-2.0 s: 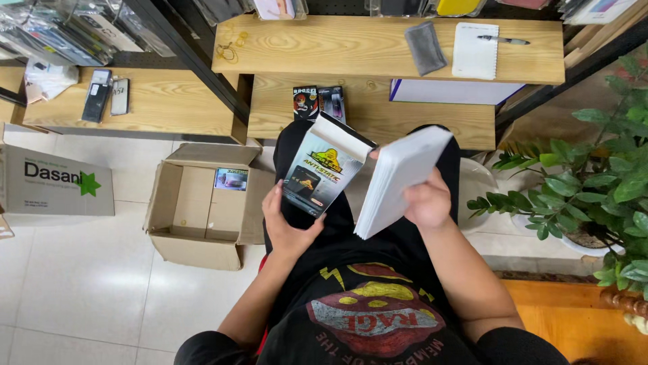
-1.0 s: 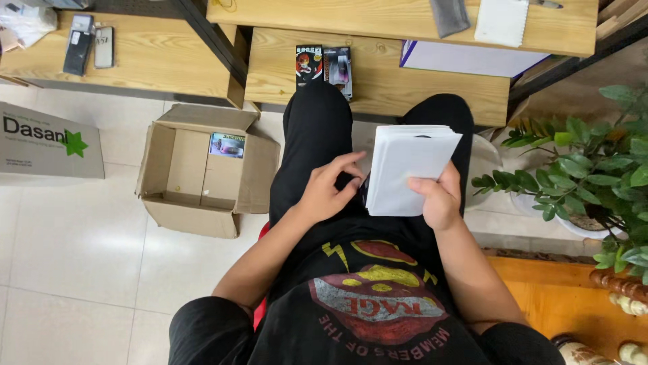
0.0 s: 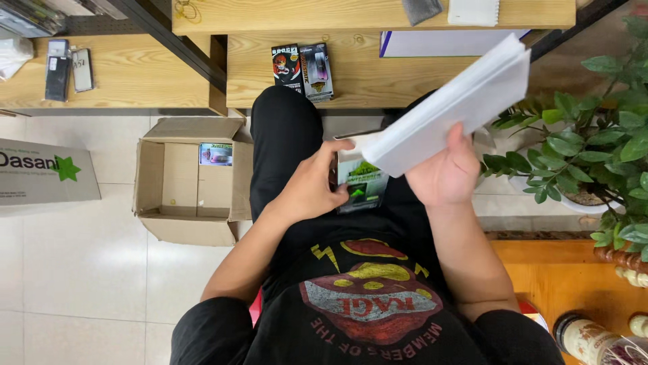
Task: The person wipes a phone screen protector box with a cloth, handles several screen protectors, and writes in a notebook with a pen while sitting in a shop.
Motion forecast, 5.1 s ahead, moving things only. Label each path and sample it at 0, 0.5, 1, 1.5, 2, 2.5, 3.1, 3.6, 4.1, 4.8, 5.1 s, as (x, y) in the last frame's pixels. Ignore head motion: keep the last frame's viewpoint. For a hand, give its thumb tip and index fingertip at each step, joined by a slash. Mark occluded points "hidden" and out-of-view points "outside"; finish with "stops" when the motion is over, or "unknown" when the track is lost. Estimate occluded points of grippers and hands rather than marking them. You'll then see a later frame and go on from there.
holographic Antistatic screen protector box: (360, 180) (352, 200) (351, 199) (346, 196) (345, 194) (344, 197) (343, 198) (352, 140) (352, 56) (361, 12) (366, 9)
stack of screen protectors in white sleeves: (451, 106) (401, 134) (373, 149) (354, 172) hidden hidden hidden hidden hidden hidden hidden
left hand: (341, 188)/(350, 146) (337, 203)/(339, 168) (337, 202)/(340, 159) (338, 200)/(340, 164) (337, 185)/(328, 169) (339, 177)/(343, 172) (342, 191)/(342, 185) (374, 165)/(339, 110) (325, 42)/(367, 8) (360, 25)/(354, 24) (367, 45)/(357, 23)
right hand: (458, 125)/(449, 97) (398, 154)/(403, 126) (374, 167)/(387, 136) (360, 185)/(355, 180) (375, 179)/(375, 169) (374, 175)/(369, 170) (367, 190)/(365, 183) (377, 140)/(386, 131) (427, 56)/(427, 52) (376, 42)/(377, 38) outside

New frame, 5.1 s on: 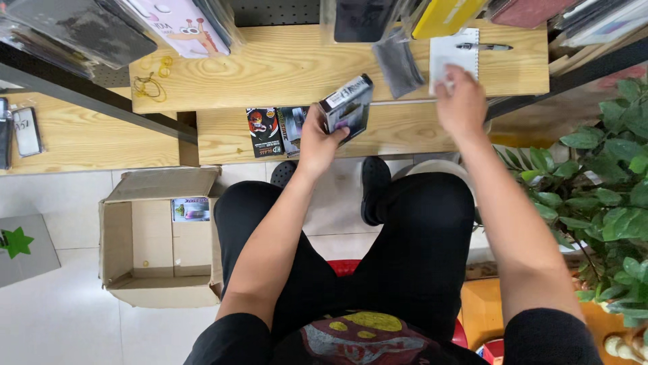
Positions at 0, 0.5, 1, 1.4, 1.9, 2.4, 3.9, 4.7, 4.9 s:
holographic Antistatic screen protector box: (346, 109) (362, 120) (326, 108) (319, 87) (315, 77) stops
small white spiral notebook: (454, 61) (454, 67) (454, 66) (449, 91) (323, 123) (337, 138) (356, 158) (366, 168) (365, 169)
clear and black pen: (484, 47) (473, 54) (451, 103) (461, 141) (350, 181) (414, 135) (406, 133) (393, 168) (391, 167)
left hand: (347, 130)/(336, 108) (358, 129)/(344, 117) (324, 107)/(317, 106) (317, 98)/(286, 80) (275, 99)/(311, 74) (288, 109)/(336, 71) (318, 117)/(366, 86) (317, 127)/(379, 95) (320, 126)/(379, 95)
right hand: (439, 81)/(445, 66) (474, 62)/(471, 51) (446, 108)/(449, 84) (460, 125)/(462, 117) (340, 166)/(334, 157) (441, 127)/(375, 148) (414, 101)/(411, 116) (349, 140)/(359, 145) (347, 136)/(356, 144)

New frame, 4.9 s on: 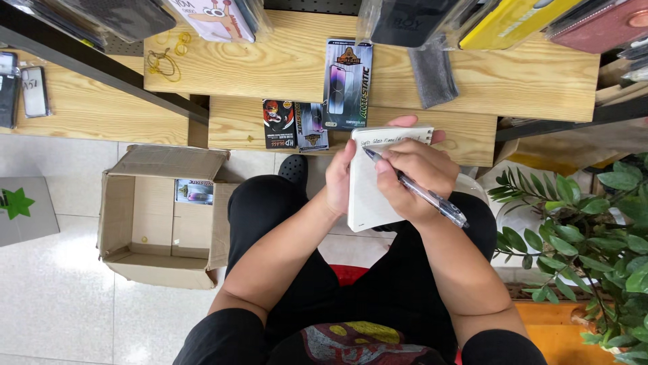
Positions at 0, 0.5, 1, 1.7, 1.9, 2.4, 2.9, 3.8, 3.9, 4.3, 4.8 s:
clear and black pen: (415, 188) (419, 187) (419, 187) (421, 187) (422, 187) (429, 187) (426, 185) (428, 185) (428, 186) (431, 185) (435, 185)
right hand: (377, 154)/(385, 163) (377, 155)/(385, 163) (381, 152)/(390, 166) (382, 151)/(393, 171) (383, 150)/(392, 170) (393, 150)/(402, 169) (388, 149)/(397, 166) (393, 146)/(403, 168) (393, 147)/(403, 169) (394, 146)/(404, 167) (402, 145)/(410, 167)

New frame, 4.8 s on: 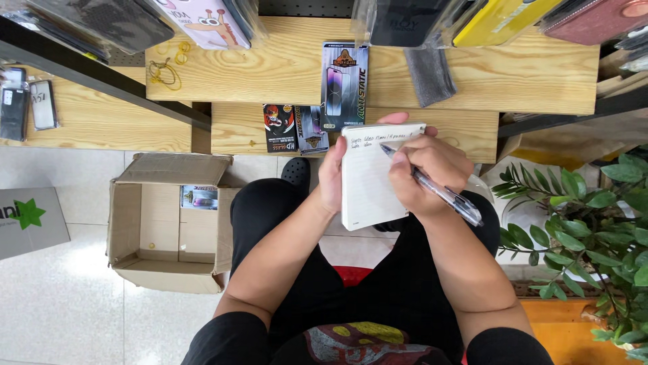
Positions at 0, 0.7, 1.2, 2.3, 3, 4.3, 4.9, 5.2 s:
clear and black pen: (430, 184) (425, 176) (425, 178) (430, 179) (436, 176) stops
left hand: (345, 131)/(413, 110) (340, 129)/(409, 107) (340, 131)/(409, 108) (338, 128)/(404, 106) (335, 126)/(402, 107) stops

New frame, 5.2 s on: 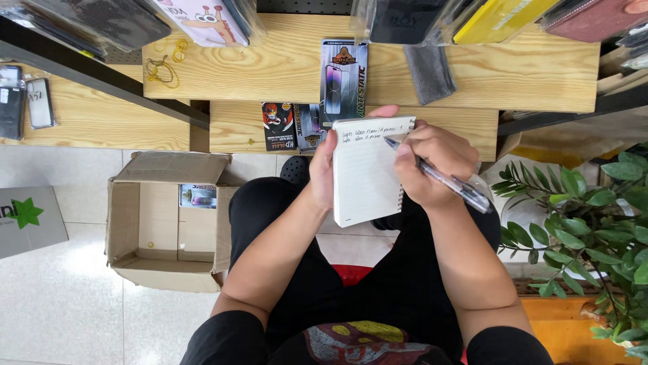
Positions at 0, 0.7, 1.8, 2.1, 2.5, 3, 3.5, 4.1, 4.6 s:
holographic Antistatic screen protector box: (343, 82) (343, 82) (343, 82) (343, 82) (343, 82) (343, 82) (343, 82) (344, 83) (309, 123)
small white spiral notebook: (370, 171) (369, 169) (369, 169) (368, 169) (368, 169) (359, 156) (359, 147) (590, 150) hidden
clear and black pen: (437, 174) (438, 173) (445, 170) (443, 170) (445, 171) (457, 162) (412, 144) (519, 85) (542, 56)
left hand: (334, 125)/(399, 105) (333, 126)/(397, 105) (332, 125)/(396, 104) (330, 124)/(396, 102) (328, 126)/(394, 104) (317, 115)/(371, 89) (313, 93)/(343, 75) (333, 103)/(318, 109) (301, 150)/(284, 153)
right hand: (398, 139)/(409, 158) (403, 136)/(413, 157) (412, 132)/(423, 156) (411, 131)/(421, 154) (413, 131)/(421, 153) (421, 118)/(436, 128) (374, 123)/(373, 123) (511, 77)/(520, 67) (512, 48)/(532, 24)

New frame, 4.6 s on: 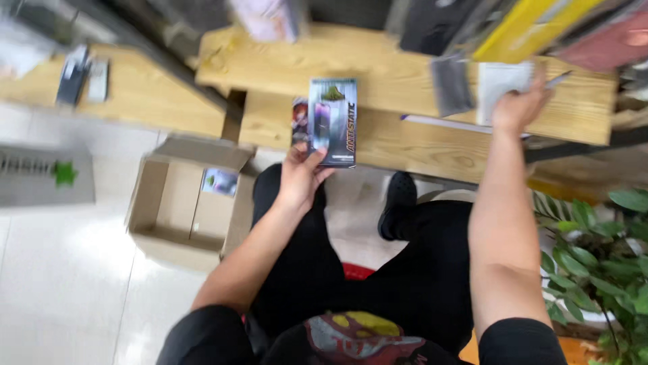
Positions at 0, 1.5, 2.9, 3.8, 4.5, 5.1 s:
holographic Antistatic screen protector box: (332, 122) (191, 60) (207, 221) stops
clear and black pen: (547, 85) hidden (495, 107) stops
gray cloth: (452, 85) (452, 85) (452, 85) (452, 85) (431, 104) (418, 112)
black HD Glass gorilla box: (300, 122) (300, 122) (234, 141) (359, 146) (340, 139) (340, 142)
left hand: (321, 149)/(307, 151) (214, 93)/(207, 97) (224, 126)/(213, 113) (335, 115)/(357, 118) (319, 113)/(353, 108) (320, 115)/(353, 112)
right hand: (523, 80)/(541, 60) (514, 261)/(527, 253) (426, 197)/(425, 188) (376, 116)/(367, 139) (429, 109)/(447, 99) (411, 111)/(432, 97)

